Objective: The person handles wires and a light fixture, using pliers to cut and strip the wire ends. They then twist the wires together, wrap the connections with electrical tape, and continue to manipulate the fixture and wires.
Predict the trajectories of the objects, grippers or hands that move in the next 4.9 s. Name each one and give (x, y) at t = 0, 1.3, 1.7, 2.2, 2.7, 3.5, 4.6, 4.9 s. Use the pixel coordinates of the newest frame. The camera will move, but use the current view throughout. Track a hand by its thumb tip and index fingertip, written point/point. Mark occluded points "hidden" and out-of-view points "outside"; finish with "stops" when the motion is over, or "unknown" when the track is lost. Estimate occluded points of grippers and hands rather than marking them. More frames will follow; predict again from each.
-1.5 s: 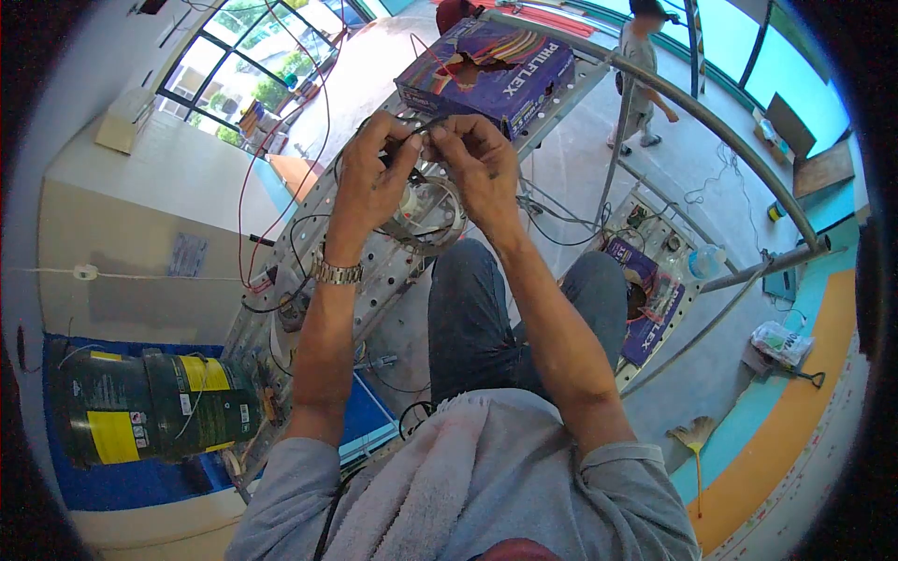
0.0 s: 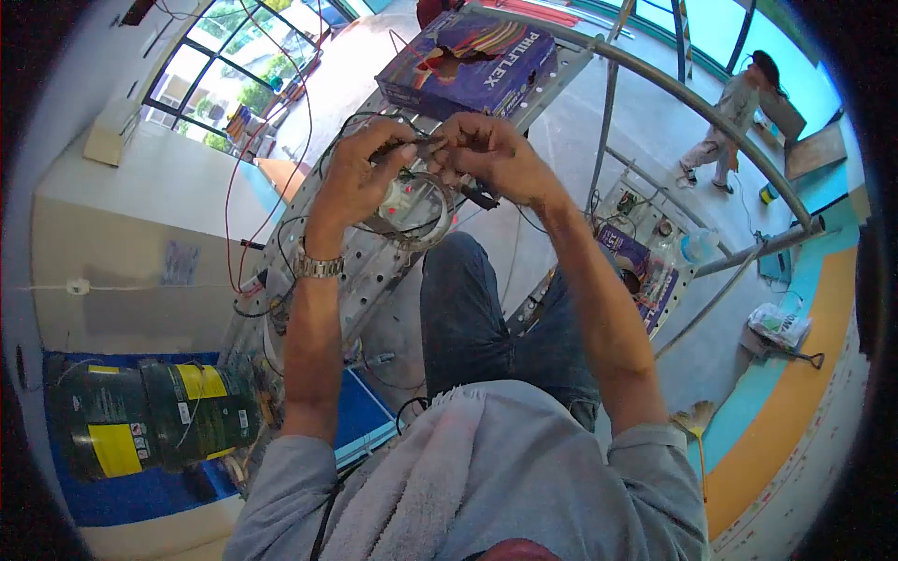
black wires with taped splice: (424, 142) (410, 130) (410, 125) (411, 126) (412, 129) stops
left hand: (411, 153)/(411, 145) (399, 133)/(403, 148) (404, 134)/(403, 141) (405, 139)/(404, 151) (403, 142)/(401, 158) stops
right hand: (440, 159)/(435, 157) (423, 130)/(418, 129) (422, 124)/(421, 125) (422, 126)/(418, 126) (422, 129)/(418, 130) (425, 131)/(421, 129) (427, 138)/(430, 133) (425, 136)/(431, 134)

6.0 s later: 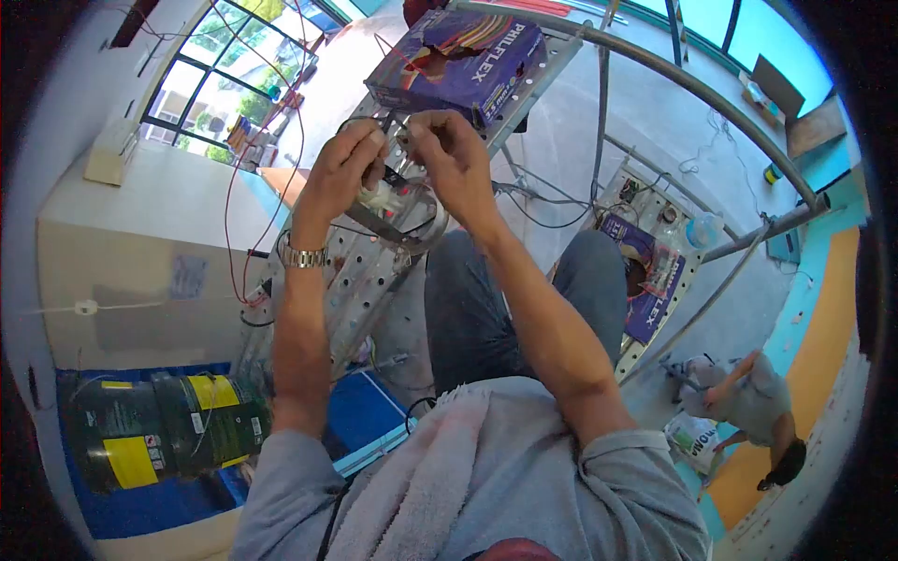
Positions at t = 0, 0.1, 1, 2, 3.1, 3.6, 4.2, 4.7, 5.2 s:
left hand: (378, 133)/(379, 155) (380, 136)/(382, 157) (389, 144)/(382, 170) (389, 145)/(380, 171) (386, 139)/(391, 166) (392, 152)/(391, 175) (385, 143)/(389, 171) (388, 144)/(385, 172) (394, 149)/(392, 166)

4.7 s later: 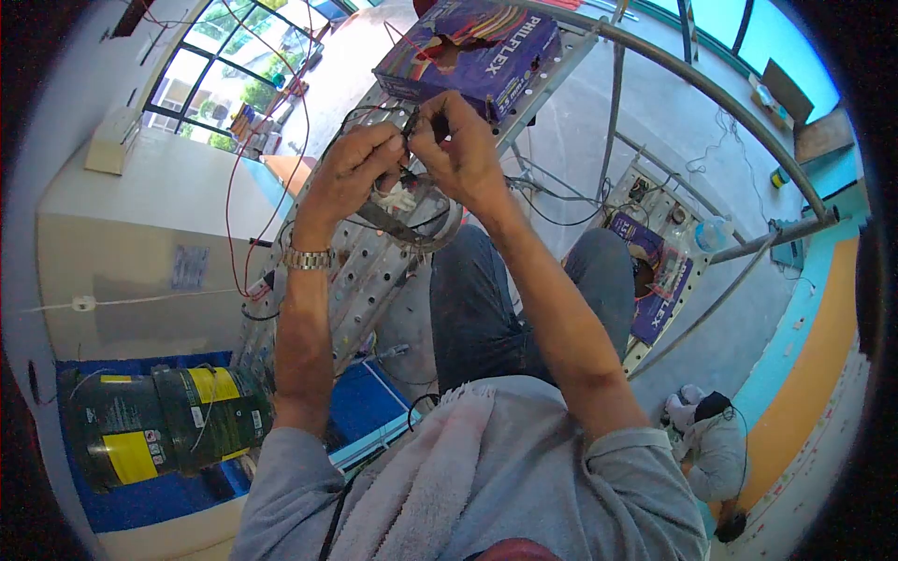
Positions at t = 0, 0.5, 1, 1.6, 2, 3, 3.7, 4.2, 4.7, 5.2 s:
black wires with taped splice: (408, 126) (412, 126) (419, 134) (423, 141) (417, 134) (414, 135) (413, 135) (413, 134) (413, 133) (418, 139)
left hand: (400, 137)/(395, 166) (405, 142)/(402, 160) (412, 154)/(406, 144) (407, 147)/(404, 133) (408, 144)/(401, 140) (412, 151)/(405, 159) (411, 152)/(405, 157) stops
right hand: (416, 128)/(424, 119) (435, 121)/(428, 118) (434, 121)/(428, 124) (446, 138)/(439, 131) (426, 140)/(422, 142) (424, 134)/(421, 140) (422, 144)/(419, 146) (424, 145)/(422, 150) (418, 148)/(429, 145) (416, 155)/(435, 150)

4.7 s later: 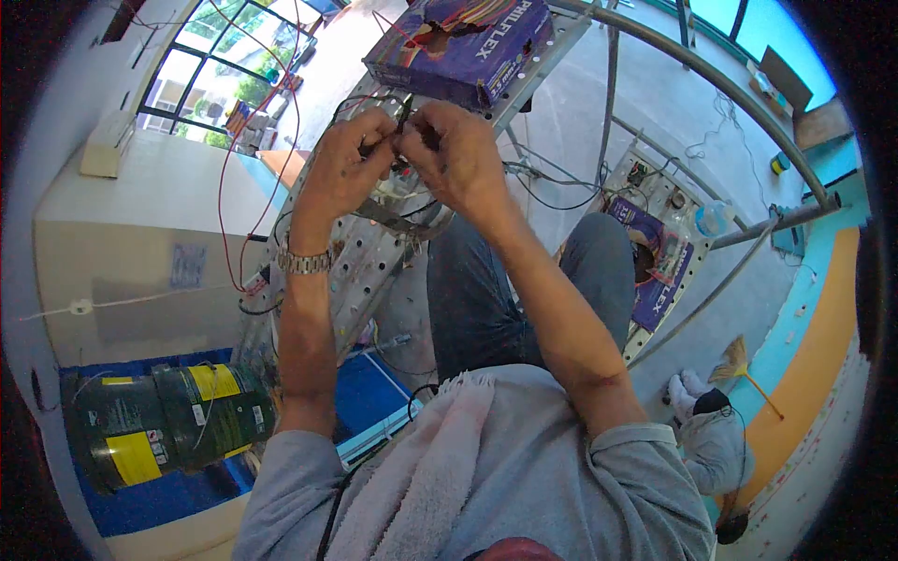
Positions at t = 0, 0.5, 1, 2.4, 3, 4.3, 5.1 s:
left hand: (394, 142)/(388, 141) (395, 143)/(389, 142) (400, 143)/(386, 144) (378, 124)/(375, 118) (380, 130)/(378, 124) (389, 126)/(384, 116) (386, 129)/(379, 127)
right hand: (406, 133)/(418, 130) (404, 141)/(425, 136) (434, 125)/(439, 129) (398, 135)/(401, 131) (398, 138)/(392, 140) (401, 136)/(408, 137) (396, 144)/(412, 136)

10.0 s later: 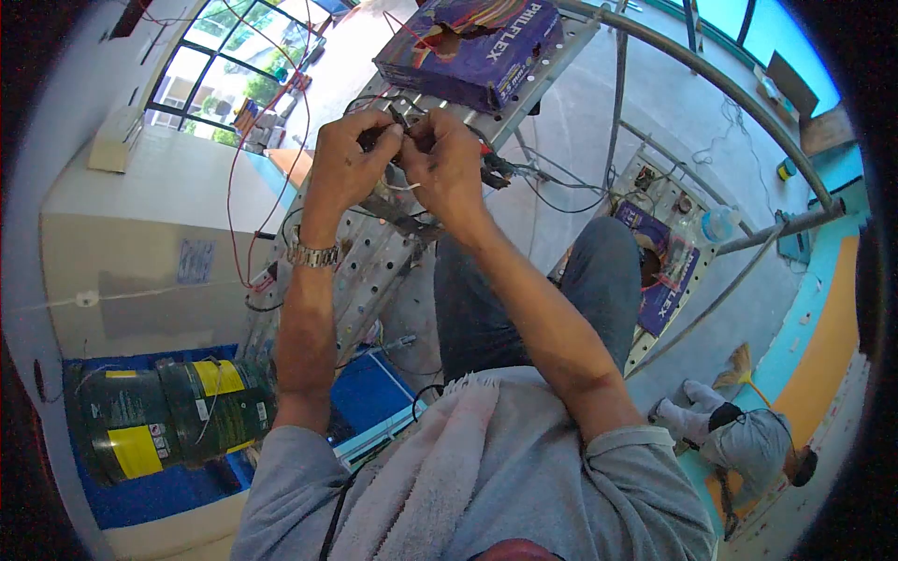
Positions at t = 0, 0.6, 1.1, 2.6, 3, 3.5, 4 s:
round metal light fixture: (398, 199) (395, 199) (396, 200) (419, 196) (415, 194) (407, 204) (400, 208)
black wires with taped splice: (401, 122) (396, 124) (403, 119) (410, 109) (418, 120) stops
left hand: (394, 129)/(390, 129) (388, 130)/(385, 131) (395, 126)/(390, 121) (410, 128)/(405, 132) (416, 136)/(405, 135) (414, 142)/(404, 138) (417, 144)/(405, 138)
right hand: (402, 145)/(416, 139) (402, 148)/(414, 139) (408, 145)/(419, 137) (421, 115)/(421, 107) (431, 118)/(429, 122) (426, 119)/(424, 124) (434, 126)/(431, 130)

